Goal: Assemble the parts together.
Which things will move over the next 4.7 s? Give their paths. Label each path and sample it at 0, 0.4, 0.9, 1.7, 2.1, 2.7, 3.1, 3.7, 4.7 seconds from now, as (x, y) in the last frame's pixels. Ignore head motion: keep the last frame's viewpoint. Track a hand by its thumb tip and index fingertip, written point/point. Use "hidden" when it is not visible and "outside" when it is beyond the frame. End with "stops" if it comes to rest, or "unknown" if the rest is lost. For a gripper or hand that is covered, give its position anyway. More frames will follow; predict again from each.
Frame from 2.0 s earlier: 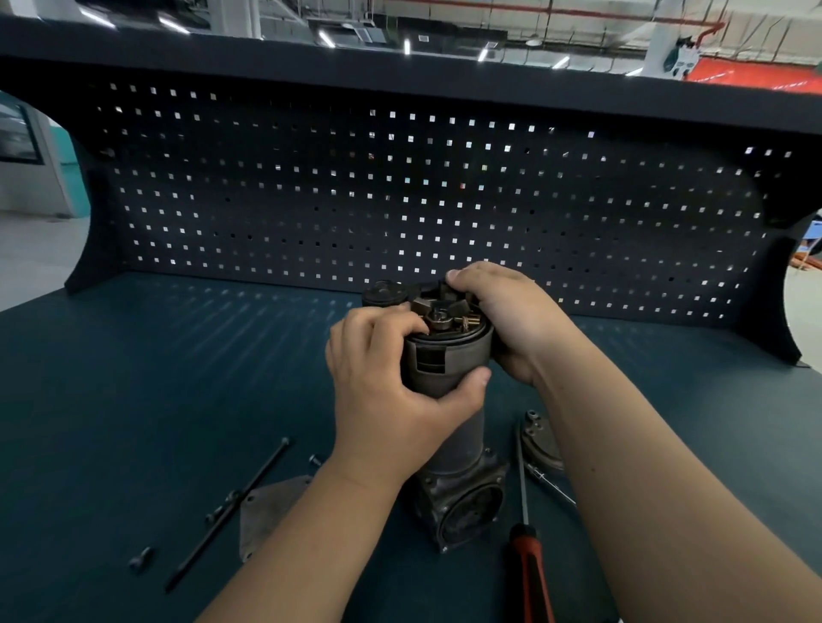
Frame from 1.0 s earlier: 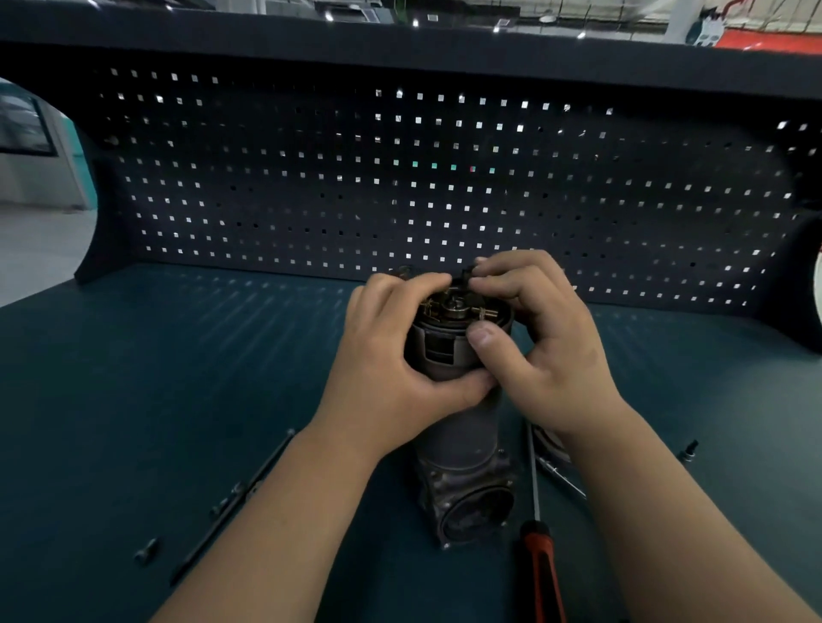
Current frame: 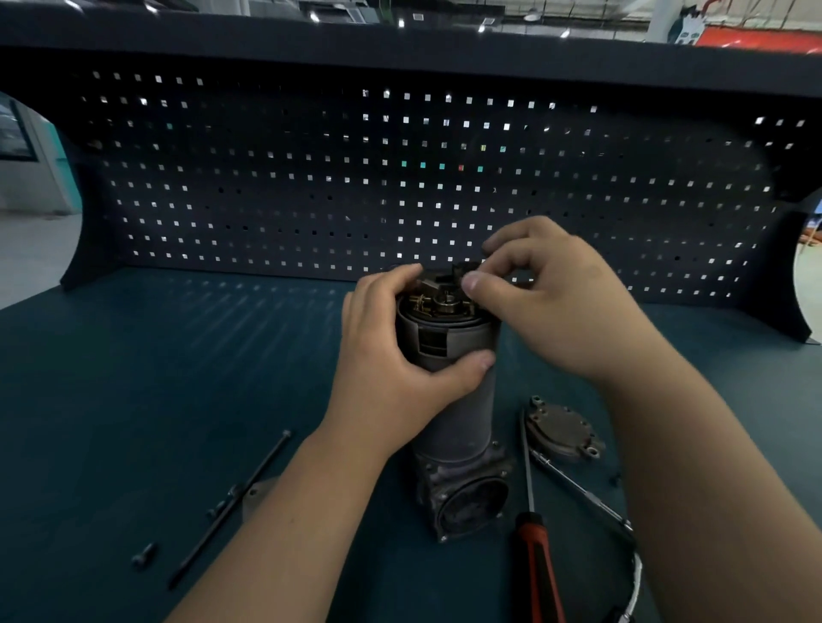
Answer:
left hand: (485, 357)/(428, 264) (488, 355)/(427, 274) (491, 351)/(418, 257) (482, 335)/(434, 272) (483, 337)/(445, 270) (485, 336)/(435, 272) (485, 332)/(444, 272) (478, 337)/(417, 272) (483, 335)/(428, 311)
right hand: (457, 278)/(467, 294) (453, 279)/(464, 298) (456, 269)/(461, 288) (468, 270)/(455, 277) (455, 268)/(461, 256) (460, 280)/(446, 253) (463, 292)/(438, 268) (466, 304)/(428, 303) (483, 302)/(443, 290)

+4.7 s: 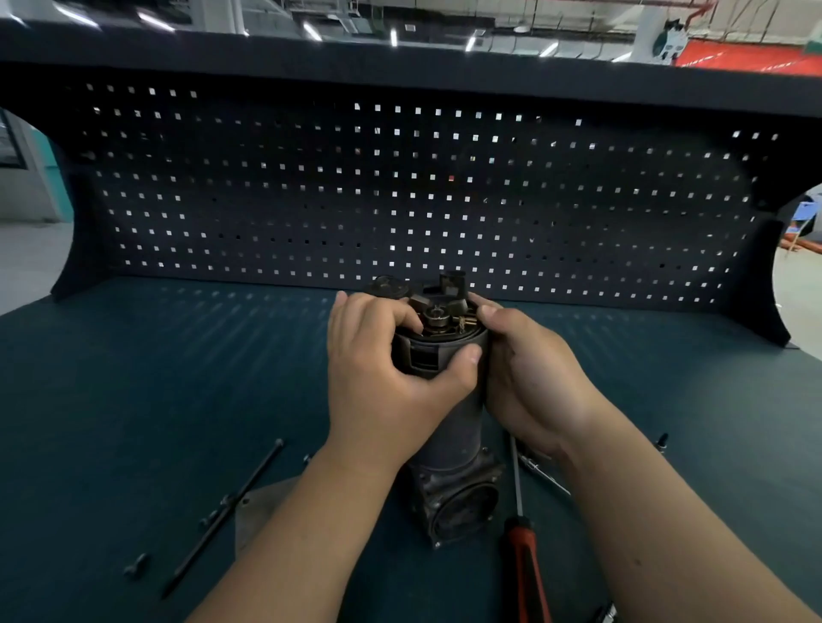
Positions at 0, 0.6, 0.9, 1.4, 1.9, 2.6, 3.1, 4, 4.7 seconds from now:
grey cylindrical motor assembly: (447, 411) (445, 410) (443, 410) (445, 410) (445, 413) (464, 415) (458, 418) (454, 421) (436, 420)
left hand: (469, 344)/(417, 321) (467, 345)/(420, 292) (465, 342)/(414, 296) (472, 344)/(416, 303) (469, 348)/(417, 289) (446, 304)/(450, 282) (427, 292)/(414, 286) (426, 297)/(413, 294) (414, 295)/(375, 282)
right hand: (470, 312)/(431, 301) (437, 292)/(421, 299) (441, 292)/(417, 290) (444, 293)/(423, 283) (440, 291)/(430, 269) (488, 318)/(456, 289) (451, 328)/(427, 352) (440, 342)/(423, 354) (438, 307)/(408, 318)

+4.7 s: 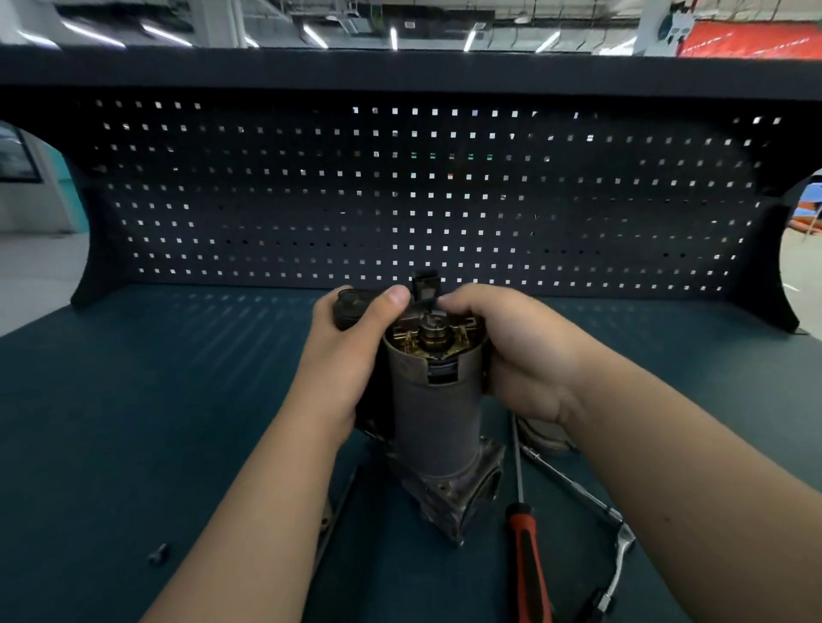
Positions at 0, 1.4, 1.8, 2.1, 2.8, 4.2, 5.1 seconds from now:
grey cylindrical motor assembly: (434, 411) (440, 417) (463, 414) (467, 414) (467, 417) (463, 414) (501, 422)
left hand: (408, 292)/(374, 281) (416, 322)/(356, 304) (447, 319)/(394, 287) (453, 314)/(396, 274) (429, 299)/(424, 285) (452, 295)/(416, 280) (457, 295)/(438, 273)
right hand: (433, 303)/(405, 315) (441, 317)/(400, 319) (479, 316)/(458, 279) (488, 319)/(461, 284) (452, 352)/(472, 297) (479, 340)/(466, 297) (517, 311)/(489, 321)

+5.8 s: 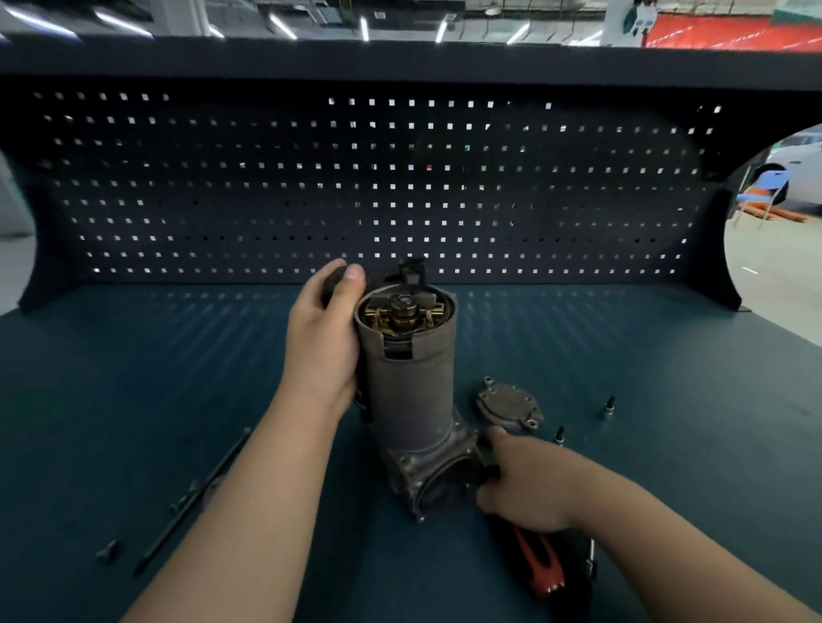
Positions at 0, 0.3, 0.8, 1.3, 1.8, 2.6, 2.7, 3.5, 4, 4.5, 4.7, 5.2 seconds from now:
grey cylindrical motor assembly: (410, 389) (369, 368) (385, 368) (384, 368) (378, 368) (378, 374) (375, 373) (366, 370) (372, 369) (391, 364) stops
red and black screwdriver: (509, 516) (457, 442) stops
left hand: (361, 269)/(354, 259) (330, 255)/(319, 235) (353, 248)/(329, 225) (351, 249)/(325, 224) (385, 268)/(337, 228) (383, 287)/(333, 231) (380, 284)/(326, 228) (374, 271)/(321, 227) (373, 268)/(325, 236) (379, 246)/(348, 223) (364, 248)/(339, 225) (342, 249)/(337, 226)
right hand: (474, 489)/(484, 448) (424, 264)/(420, 282) (406, 292)/(378, 271) (410, 295)/(371, 264) (398, 283)/(361, 282) (400, 298)/(364, 285) (401, 296)/(357, 286) (391, 290)/(355, 283) (389, 289)/(362, 283) (392, 251)/(393, 252) (374, 275)/(368, 275) (366, 279)/(360, 308)

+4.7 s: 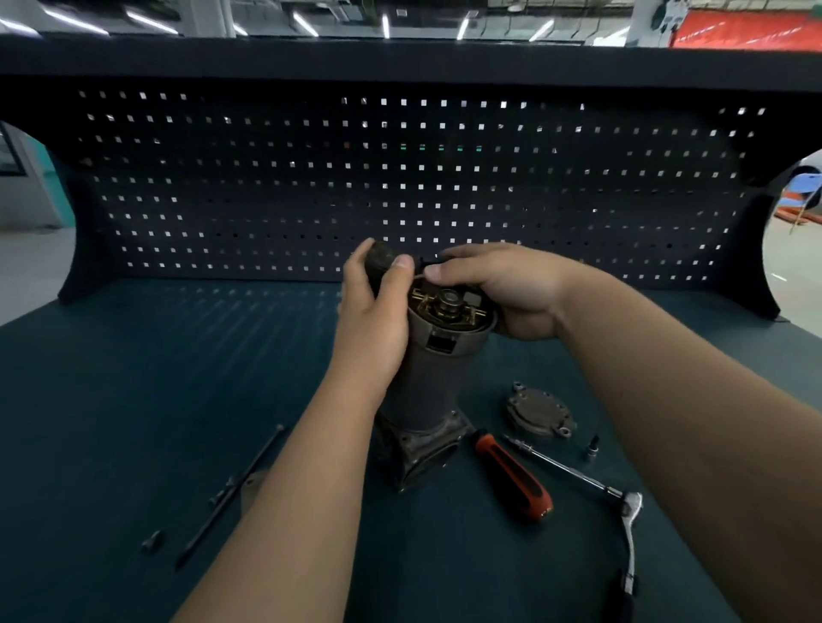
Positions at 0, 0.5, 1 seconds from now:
left hand: (410, 254)/(379, 228) (385, 253)/(376, 229) (411, 253)/(387, 227)
right hand: (416, 280)/(407, 279) (410, 284)/(400, 313) (452, 235)/(414, 286)

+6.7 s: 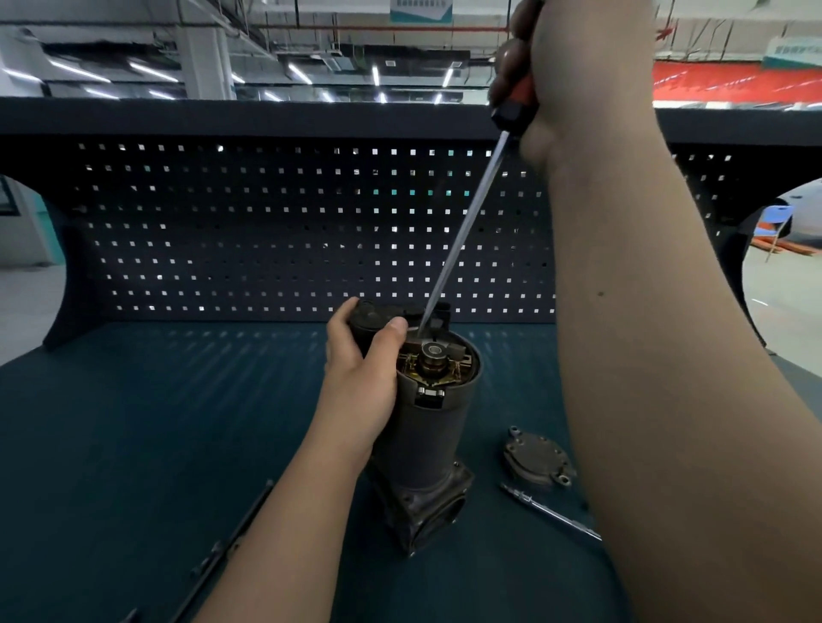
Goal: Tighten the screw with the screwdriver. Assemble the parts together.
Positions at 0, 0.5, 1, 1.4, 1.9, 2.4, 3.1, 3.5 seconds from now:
red and black screwdriver: hidden (483, 107) (430, 132) (418, 130) (409, 136) (572, 150) (469, 427) hidden
left hand: (401, 319)/(367, 287) (411, 316)/(366, 285) (394, 314)/(353, 291) (355, 311)/(336, 291) (342, 315)/(352, 289) (359, 326)/(357, 292) (376, 319)/(357, 293) (408, 335)/(372, 288)

